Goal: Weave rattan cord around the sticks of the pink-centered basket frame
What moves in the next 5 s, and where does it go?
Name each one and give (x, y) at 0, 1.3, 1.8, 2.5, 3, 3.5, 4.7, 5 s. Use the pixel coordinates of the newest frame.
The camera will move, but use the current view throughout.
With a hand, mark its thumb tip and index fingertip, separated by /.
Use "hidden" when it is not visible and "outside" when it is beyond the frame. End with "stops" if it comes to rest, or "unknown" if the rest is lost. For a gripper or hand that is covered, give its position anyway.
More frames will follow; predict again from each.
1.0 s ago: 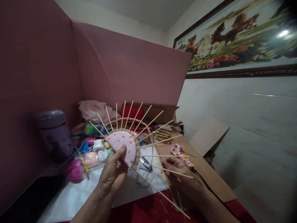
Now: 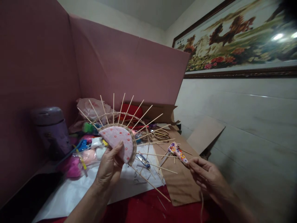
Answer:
pink-centered basket frame with sticks: (118, 138) (119, 138) (120, 140) stops
rattan cord: (186, 166) (181, 165) (157, 181) (155, 182) (155, 183) (159, 182) (166, 179) (166, 179)
left hand: (123, 143)/(121, 137) (123, 145)/(122, 138) (126, 146)/(124, 139) (129, 150)/(125, 141) stops
right hand: (190, 162)/(191, 167) (184, 166)/(186, 174) (159, 193)/(158, 200) (160, 196)/(155, 200) (160, 198)/(156, 203) (165, 198)/(158, 193) (176, 154)/(176, 146) unknown

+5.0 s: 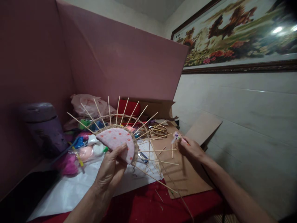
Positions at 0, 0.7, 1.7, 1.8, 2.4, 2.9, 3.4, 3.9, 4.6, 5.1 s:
pink-centered basket frame with sticks: (118, 139) (118, 138) (118, 138) (118, 138) (118, 138) (119, 139) (119, 139) (118, 139) (118, 139) (111, 137)
floral hot glue gun: (174, 147) (173, 157) (170, 156) (170, 156) (170, 156) (170, 156) (170, 155) (170, 155) (171, 153) (169, 148)
left hand: (127, 146)/(123, 137) (129, 144)/(124, 139) (128, 144)/(125, 140) (128, 144)/(125, 139) (128, 144)/(125, 140) (128, 145)/(125, 140) (129, 145)/(125, 139) (129, 145)/(125, 140) (129, 145)/(125, 139) (117, 142)/(114, 136)

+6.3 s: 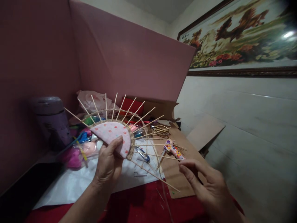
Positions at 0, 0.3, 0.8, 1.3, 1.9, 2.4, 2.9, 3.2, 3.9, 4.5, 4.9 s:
pink-centered basket frame with sticks: (114, 133) (118, 134) (119, 134) stops
left hand: (122, 137)/(119, 132) (127, 139)/(124, 134) (128, 140)/(126, 137) stops
right hand: (179, 168)/(177, 166) (161, 158)/(161, 159) (162, 155)/(159, 155) (160, 156)/(159, 159) (160, 157)/(158, 160) (158, 158)/(155, 161) (158, 159)/(155, 161) (159, 160)/(157, 162) (162, 155)/(155, 151) (162, 158)/(155, 154) (162, 152)/(154, 143)

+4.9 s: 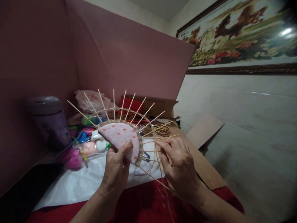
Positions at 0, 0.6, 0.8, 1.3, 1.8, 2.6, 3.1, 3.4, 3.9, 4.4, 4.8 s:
rattan cord: (161, 172) (161, 174) (162, 175) (164, 176) (178, 172) (179, 160) (167, 176) (176, 171) (170, 172) (160, 171) (158, 170)
left hand: (131, 140)/(127, 135) (131, 140)/(126, 134) (130, 140)/(126, 136) (129, 139)/(126, 135) (130, 139)/(127, 135) (131, 141)/(129, 135) (130, 140)/(128, 136) (130, 140)/(128, 137) (133, 141)/(129, 137) (135, 142)/(131, 140) (135, 143)/(131, 140)
right hand: (163, 151)/(155, 142) (166, 152)/(161, 146) (179, 154)/(181, 157) (180, 175)/(174, 174) (185, 183)/(184, 185) (185, 163)/(181, 163) (171, 188)/(168, 191) (182, 174)/(177, 175) (177, 183)/(171, 177) (163, 179)/(157, 172) (164, 183)/(155, 170)

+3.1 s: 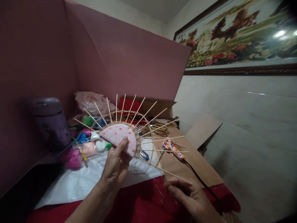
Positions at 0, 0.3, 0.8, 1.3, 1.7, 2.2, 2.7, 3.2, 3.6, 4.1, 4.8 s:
pink-centered basket frame with sticks: (121, 134) (120, 134) (120, 134) (120, 134) (120, 134) (121, 135) (120, 134) (120, 134) (123, 135) (120, 140) (115, 142)
rattan cord: (164, 173) (173, 169) (167, 169) (158, 169) (156, 168) (156, 168) (157, 167) (158, 166) (163, 162) (161, 160) (165, 165)
left hand: (128, 139)/(127, 135) (128, 139)/(127, 136) (131, 139)/(127, 136) (133, 141)/(129, 139) (134, 142)/(129, 139) (134, 142)/(129, 140) (134, 142)/(130, 138) (134, 141)/(131, 139) (138, 145)/(133, 141) (140, 147)/(145, 143) (144, 149)/(145, 137)
right hand: (168, 185)/(165, 188) (179, 172)/(175, 173) (173, 179)/(168, 174) (160, 176)/(155, 169) (161, 179)/(152, 168) (163, 179)/(154, 171) (161, 180)/(154, 169) (161, 174)/(155, 168) (166, 171)/(161, 155) (162, 161)/(160, 159) (166, 166)/(163, 173)

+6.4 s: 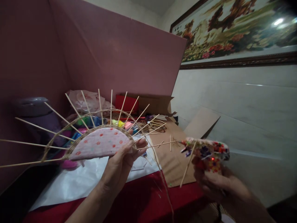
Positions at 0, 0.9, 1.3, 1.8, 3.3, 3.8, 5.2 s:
pink-centered basket frame with sticks: (102, 142) (102, 141) (101, 141) (101, 142) (98, 144) (97, 144) (85, 146)
floral hot glue gun: (207, 155) (175, 160) (174, 159) (175, 160) (176, 160) (176, 160) (185, 136)
rattan cord: (161, 170) (160, 171) (160, 171) (160, 171) (161, 173) (159, 173) (154, 173)
left hand: (133, 141)/(139, 141) (134, 143)/(142, 143) (133, 144)/(142, 143) (134, 144)/(143, 144) (136, 145)/(144, 143) (134, 144)/(144, 144) (123, 137)/(126, 136)
right hand: (206, 172)/(199, 166) (169, 171)/(163, 165) (167, 169)/(161, 166) (167, 170)/(161, 168) (169, 170)/(173, 178) (168, 169)/(173, 178) (185, 140)/(184, 140)

